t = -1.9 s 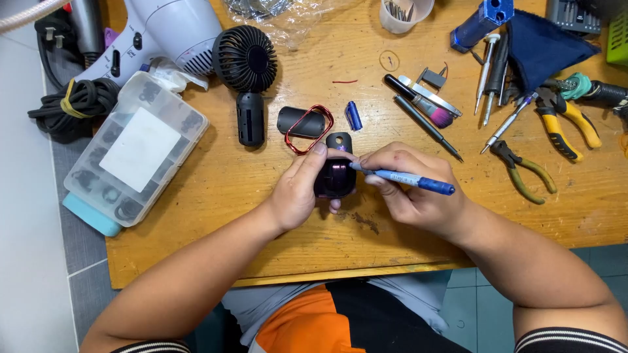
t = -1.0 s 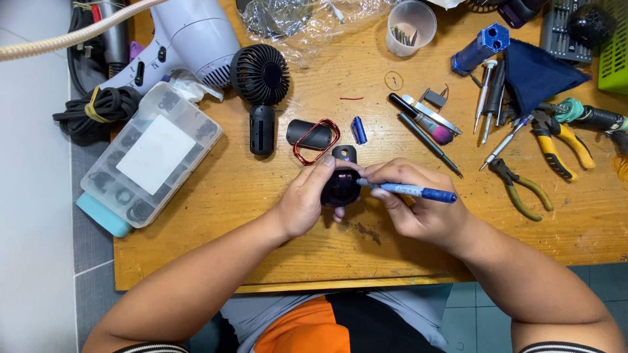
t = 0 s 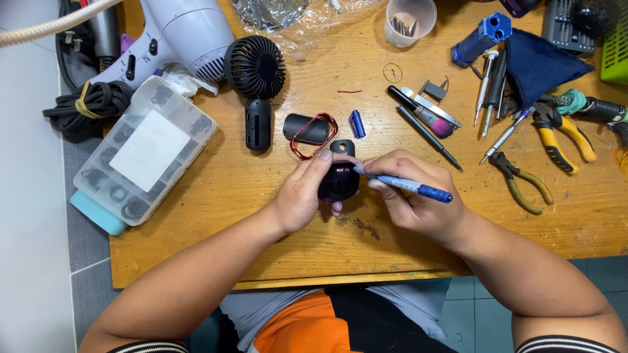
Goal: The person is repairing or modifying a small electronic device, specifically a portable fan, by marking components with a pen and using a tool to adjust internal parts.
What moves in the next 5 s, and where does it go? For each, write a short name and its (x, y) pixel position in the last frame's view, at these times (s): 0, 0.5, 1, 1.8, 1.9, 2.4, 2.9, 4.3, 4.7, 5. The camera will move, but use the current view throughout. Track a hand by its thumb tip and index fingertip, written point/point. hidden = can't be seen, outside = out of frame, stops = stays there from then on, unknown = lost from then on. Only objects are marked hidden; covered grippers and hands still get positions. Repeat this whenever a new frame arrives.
blue marker pen: (404, 183) (409, 186) (409, 193) (409, 193) (405, 194) (404, 194) (409, 188) (400, 202) (396, 206) (401, 202)
left hand: (329, 151)/(359, 160) (326, 149)/(360, 159) (322, 147)/(359, 154) (318, 146)/(357, 154) stops
right hand: (369, 179)/(363, 172) (371, 180)/(366, 177) (368, 185)/(365, 182) (368, 186)/(364, 182) (367, 192)/(364, 189) (368, 191)/(364, 188) (368, 185)/(366, 181) (364, 205)/(362, 196) stops

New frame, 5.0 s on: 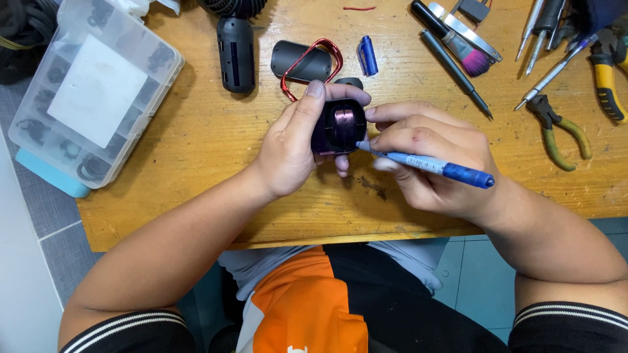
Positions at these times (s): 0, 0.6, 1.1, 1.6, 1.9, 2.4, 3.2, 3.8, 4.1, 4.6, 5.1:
left hand: (317, 84)/(367, 99) (318, 85)/(368, 100) (321, 87)/(370, 99) (318, 93)/(367, 113) (325, 91)/(373, 87) (331, 99)/(373, 91) (333, 100)/(373, 92) stops
right hand: (379, 164)/(376, 152) (380, 161)/(379, 149) (381, 159)/(382, 143) (380, 154)/(379, 135) (375, 158)/(374, 142) (378, 153)/(378, 134) (374, 164)/(373, 146) stops

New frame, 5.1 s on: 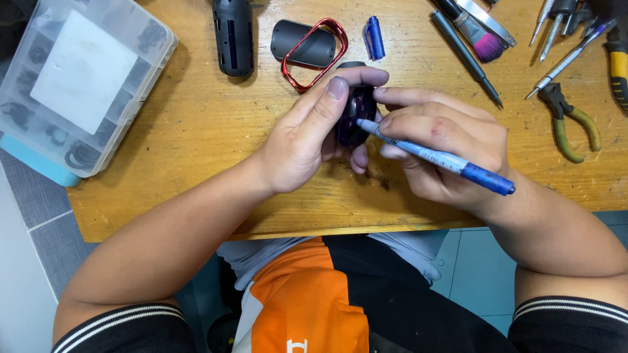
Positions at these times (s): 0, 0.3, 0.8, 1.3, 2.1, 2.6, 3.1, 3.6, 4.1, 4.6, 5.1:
glossy purple fan base: (355, 116) (356, 116) (357, 117) (355, 116) (356, 122) (357, 122) (358, 125) (357, 127) (355, 126) (351, 130) (343, 79)
blue marker pen: (437, 156) (440, 152) (435, 156) (437, 156) (445, 146) (449, 145) (447, 144) (450, 142) (447, 148) (539, 85) (457, 74)
left hand: (340, 86)/(383, 81) (341, 87)/(383, 80) (341, 87)/(384, 82) (342, 87)/(384, 79) (350, 97)/(388, 85) (352, 100)/(387, 77) (355, 103)/(388, 82) (355, 105)/(389, 87) (354, 104)/(386, 84) (374, 145)/(375, 113) (363, 109)/(328, 5)
right hand: (384, 151)/(382, 131) (386, 146)/(385, 130) (387, 153)/(383, 138) (386, 150)/(383, 135) (390, 142)/(390, 121) (391, 143)/(390, 121) (392, 137)/(392, 121) (393, 136)/(391, 116) (394, 151)/(390, 133) (479, 74)/(482, 51) (428, 68)/(422, 47)

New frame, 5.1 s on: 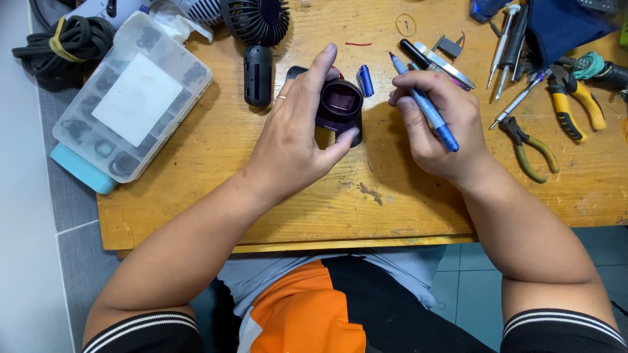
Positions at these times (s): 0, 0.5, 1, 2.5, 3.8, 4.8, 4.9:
glossy purple fan base: (339, 105) (329, 103) (322, 110) (346, 136) (377, 132) (379, 139) (379, 139)
blue marker pen: (424, 102) (420, 102) (391, 90) (408, 104) (428, 93) (436, 83) (438, 84)
blue pen cap: (365, 80) (365, 80) (368, 89) (383, 107) (393, 87) (391, 98) (393, 98)
black cover with round hole: (351, 134) (351, 134) (351, 134) (351, 134) (351, 134) (382, 58) (377, 53)
left hand: (355, 130)/(328, 52) (317, 98)/(330, 60) (295, 84)/(349, 82) (355, 152)/(364, 112) (332, 157)/(360, 137) (349, 73)/(356, 65) (338, 64)/(350, 64)
right hand: (402, 98)/(397, 83) (400, 101)/(388, 89) (374, 106)/(369, 86) (384, 116)/(382, 88) (396, 95)/(403, 75) (408, 86)/(412, 66) (409, 87)/(415, 66)

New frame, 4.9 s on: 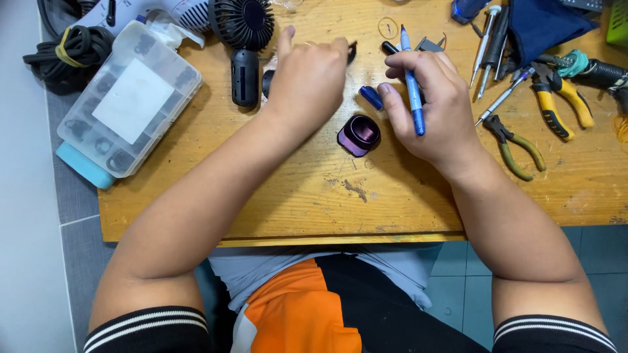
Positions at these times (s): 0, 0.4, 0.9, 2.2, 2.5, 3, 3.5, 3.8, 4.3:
glossy purple fan base: (358, 135) (358, 135) (358, 135) (358, 135) (355, 131) (360, 112) (360, 90) (360, 86) (359, 84)
blue marker pen: (412, 82) (394, 89) (381, 119) (400, 153) (376, 119) (384, 106) (388, 91) (395, 98) (395, 104)
blue pen cap: (371, 97) (371, 93) (350, 112) (340, 129) (364, 69) (378, 58) (385, 44) (390, 47) (404, 55)
red metallic oval frame: (293, 76) (293, 76) (293, 76) (293, 76) (297, 78) (305, 86) (327, 111) stops
black cover with round hole: (350, 54) (341, 68) (316, 44) stops
black portable fan: (243, 42) (243, 42) (243, 42) (243, 42) (243, 42) (243, 42) (243, 42) (243, 42) (259, 36)
left hand: (323, 66)/(336, 66) (329, 63)/(331, 32) (351, 123)/(354, 93) (333, 119)/(347, 119) (319, 112)/(312, 81) (305, 125)/(299, 95) (322, 137)/(316, 118) (291, 87)/(262, 69) (273, 75)/(247, 58)
right hand: (385, 86)/(390, 66) (370, 98)/(375, 77) (351, 117)/(353, 102) (365, 146)/(338, 133) (343, 136)/(349, 106) (358, 123)/(357, 88) (362, 113)/(360, 74) (369, 104)/(366, 80) (406, 107)/(379, 78)

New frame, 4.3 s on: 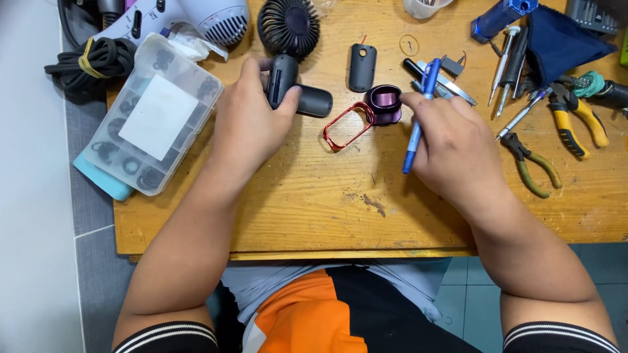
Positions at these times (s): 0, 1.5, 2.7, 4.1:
blue marker pen: (419, 122) (424, 105) stops
blue pen cap: (432, 76) hidden (423, 114) (423, 114)
red metallic oval frame: (348, 126) (352, 128) (402, 81) (389, 93)
black portable fan: (286, 52) (312, 52) (296, 69) (309, 76)
left hand: (297, 91)/(271, 73) (312, 88)/(313, 83) (331, 115)/(338, 114) (339, 119)/(337, 112)
right hand: (430, 125)/(405, 97) (362, 135)/(365, 125) (385, 106)/(429, 54) (371, 109)/(395, 47)

